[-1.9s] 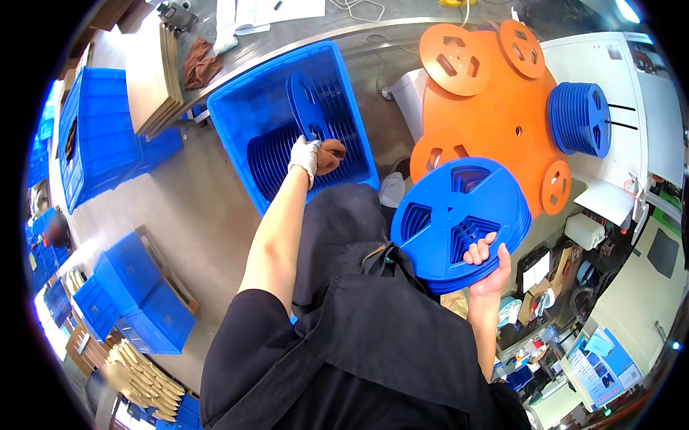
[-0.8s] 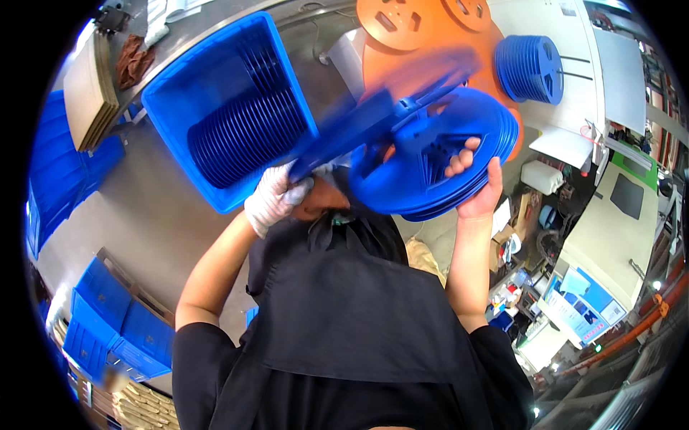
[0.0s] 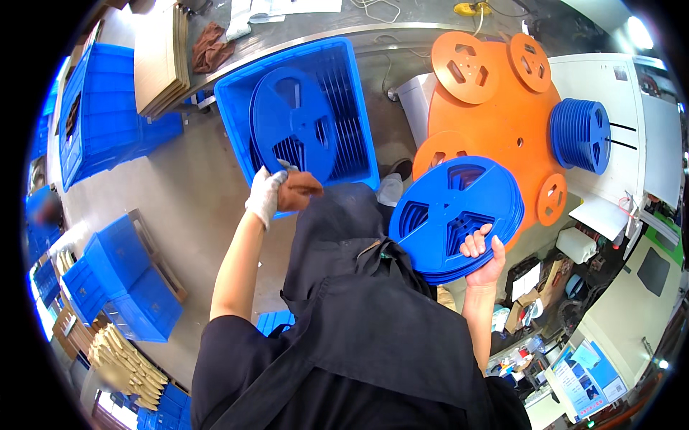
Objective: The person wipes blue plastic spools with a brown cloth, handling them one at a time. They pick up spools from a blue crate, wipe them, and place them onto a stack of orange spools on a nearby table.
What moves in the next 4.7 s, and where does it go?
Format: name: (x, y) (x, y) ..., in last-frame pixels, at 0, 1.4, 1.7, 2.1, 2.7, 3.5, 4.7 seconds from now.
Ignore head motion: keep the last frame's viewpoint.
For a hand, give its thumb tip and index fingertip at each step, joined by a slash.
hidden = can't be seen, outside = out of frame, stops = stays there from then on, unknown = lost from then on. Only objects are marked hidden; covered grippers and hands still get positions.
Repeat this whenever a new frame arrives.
brown cloth: (298, 190) hidden (372, 234) (345, 234) (300, 174) (335, 168) (340, 236)
stack of blue spools: (456, 218) (475, 194) (494, 225) (479, 229) (464, 223) (471, 209) (476, 232)
blue plastic spool: (453, 213) (474, 189) (437, 158) (405, 152) (281, 121) hidden hidden
blue plastic spool: hidden hidden hidden hidden (462, 218) (470, 205) (394, 149)
left hand: (286, 174)/(287, 165) (377, 204)/(395, 197) (368, 213)/(376, 205) (339, 205)/(346, 197) (284, 160)/(283, 153) (336, 166)/(332, 133) (333, 211)/(338, 197)
right hand: (496, 237)/(486, 230) (550, 252)/(534, 243) (537, 238)/(519, 222) (522, 245)/(511, 234) (505, 239)/(496, 236) (525, 251)/(514, 247) (510, 224)/(497, 221)

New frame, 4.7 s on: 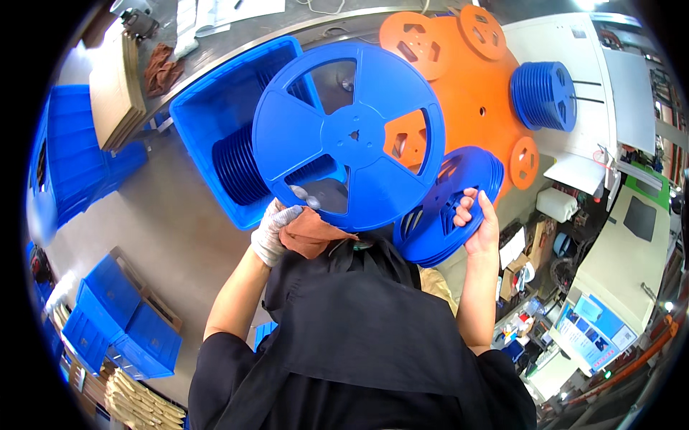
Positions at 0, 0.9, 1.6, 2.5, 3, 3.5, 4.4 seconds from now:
brown cloth: (311, 233) (276, 158) hidden (305, 228) (267, 191) (259, 179) (289, 249)
stack of blue spools: (449, 206) (426, 199) (436, 167) (445, 186) (426, 174) (423, 173) (429, 178)
blue plastic spool: (351, 137) (252, 121) hidden hidden hidden hidden hidden
blue plastic spool: hidden (420, 197) (433, 163) (341, 131) (241, 124) (233, 124) (329, 142)
left hand: (299, 210)/(303, 194) (261, 149)/(259, 143) (347, 193)/(367, 184) (294, 203)/(302, 192) (249, 177)/(248, 169) (244, 168)/(241, 162) (276, 222)/(281, 215)
right hand: (483, 192)/(469, 192) (452, 202)/(443, 201) (529, 210)/(504, 198) (490, 180)/(467, 182) (476, 180)/(452, 178) (478, 184)/(453, 182) (474, 189)/(450, 190)

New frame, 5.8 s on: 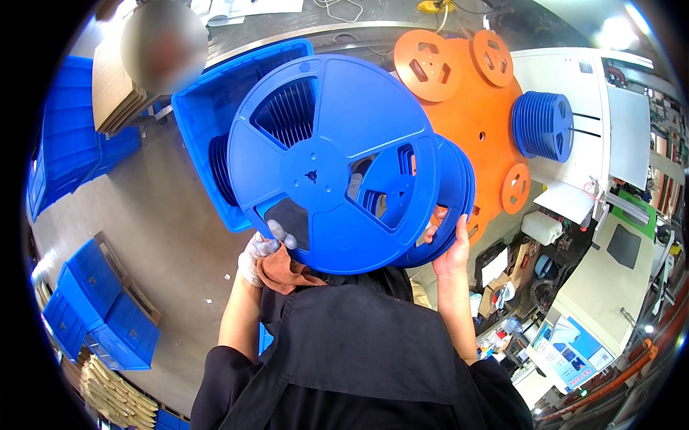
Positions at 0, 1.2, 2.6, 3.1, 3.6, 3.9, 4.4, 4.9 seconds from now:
brown cloth: (284, 271) (330, 269) (392, 321) (305, 235) (255, 248) (267, 247) (263, 247) (240, 235)
stack of blue spools: (420, 200) (429, 248) (393, 328) (405, 271) (418, 259) (417, 265) (416, 263) (417, 253)
blue plastic spool: (326, 168) (409, 203) (462, 303) (380, 173) (312, 153) (334, 162) (316, 163) (232, 153)
left hand: (274, 243)/(278, 237) (335, 247)/(336, 240) (410, 309)/(416, 302) (309, 209)/(318, 200) (247, 224)/(257, 210) (266, 223)/(272, 211) (259, 223)/(269, 212) (226, 218)/(226, 207)
right hand: (467, 215)/(443, 214) (463, 270)/(450, 254) (406, 348)/(400, 339) (434, 302)/(423, 289) (459, 290)/(441, 280) (456, 294)/(439, 284) (455, 291)/(437, 282) (461, 282)/(440, 272)

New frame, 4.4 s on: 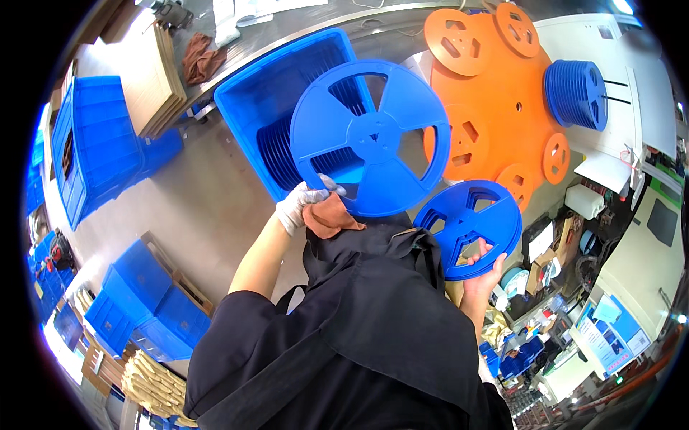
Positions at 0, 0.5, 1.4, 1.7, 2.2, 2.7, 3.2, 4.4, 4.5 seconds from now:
brown cloth: (328, 217) (303, 210) (326, 156) (369, 160) (382, 163) (377, 172) (362, 235) (320, 211) (308, 198)
stack of blue spools: (468, 228) (469, 217) (488, 207) (512, 183) (487, 172) (482, 166) (527, 184) (534, 195) (537, 196)
blue plastic spool: (372, 138) (291, 136) (304, 115) hidden hidden hidden hidden hidden hidden
blue plastic spool: hidden hidden (488, 205) (513, 182) (488, 172) (484, 166) (430, 150) (374, 111) (353, 95)
left hand: (324, 195)/(332, 185) (289, 195)/(288, 186) (310, 146)/(300, 128) (366, 154)/(385, 134) (393, 186)/(416, 179) (389, 194)/(416, 184) (362, 204)/(373, 198) (292, 183)/(317, 170) (324, 183)/(319, 158)
right hand: (506, 254)/(489, 245) (510, 242)/(491, 234) (528, 248)/(510, 235) (556, 262)/(541, 243) (555, 245)/(537, 227) (557, 234)/(540, 207) (560, 234)/(545, 204) (564, 279)/(553, 257) (565, 283)/(555, 263)

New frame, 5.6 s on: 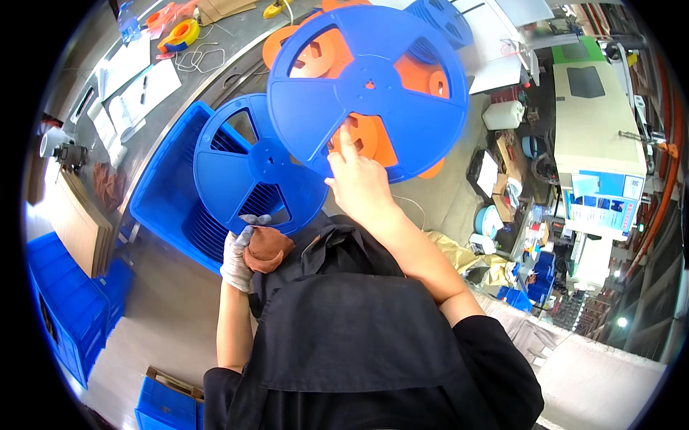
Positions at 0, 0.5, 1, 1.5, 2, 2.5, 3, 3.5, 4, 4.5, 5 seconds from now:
brown cloth: (267, 248) (265, 246) (272, 265) (213, 222) (213, 206) (215, 215) (218, 210) (244, 252) (251, 188) (328, 130) (319, 167)
stack of blue spools: (369, 90) (323, 86) (221, 213) (190, 192) (196, 178) (199, 187) (200, 183) hidden hidden hidden hidden
blue plastic spool: (264, 163) (243, 163) (212, 219) (184, 196) (191, 180) (195, 188) (196, 184) hidden hidden hidden hidden
left hand: (251, 228)/(253, 220) (244, 228)/(248, 219) (257, 242)/(247, 231) (198, 214)/(196, 209) (198, 196)/(197, 190) (201, 206)/(199, 200) (204, 202)/(202, 194) (233, 243)/(235, 240) (242, 175)/(251, 174) (325, 121)/(323, 122) (315, 159)/(311, 159)
right hand: (332, 182)/(338, 163) (302, 184)/(305, 169) (238, 229)/(236, 221) (292, 207)/(289, 211) (323, 222)/(319, 225) (334, 222)/(330, 224) (335, 229)/(331, 229) (334, 224)/(330, 221) (348, 198)/(346, 196) (415, 85)/(426, 78) (429, 56)/(426, 53)

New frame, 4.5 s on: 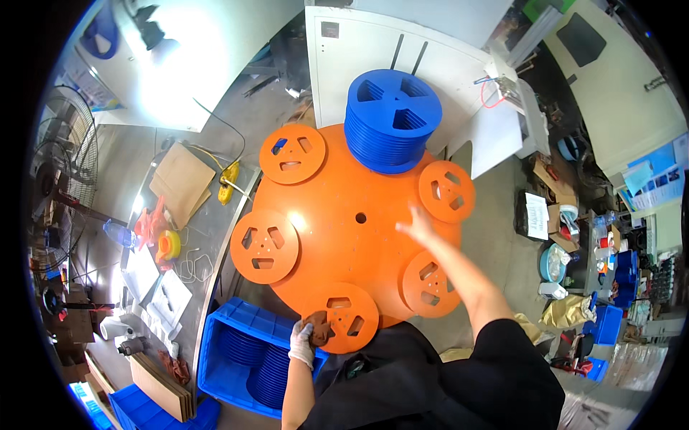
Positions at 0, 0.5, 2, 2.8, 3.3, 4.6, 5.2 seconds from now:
brown cloth: (319, 328) (324, 360) (317, 376) (322, 415) (330, 409) (324, 398) (306, 425)
stack of blue spools: (393, 114) (394, 109) (353, 253) (343, 306) (344, 312) (347, 307) (337, 304)
left hand: (311, 325)/(313, 317) (317, 356)/(317, 351) (312, 376)/(309, 366) (316, 418)/(312, 410) (325, 409)/(321, 402) (321, 400)/(318, 392) (299, 425)/(296, 418)
right hand: (395, 226)/(408, 202) (403, 162)/(401, 154) (362, 310)/(356, 303) (366, 359)/(365, 350) (366, 371)/(360, 350) (368, 361)/(357, 339) (351, 353)/(344, 337)

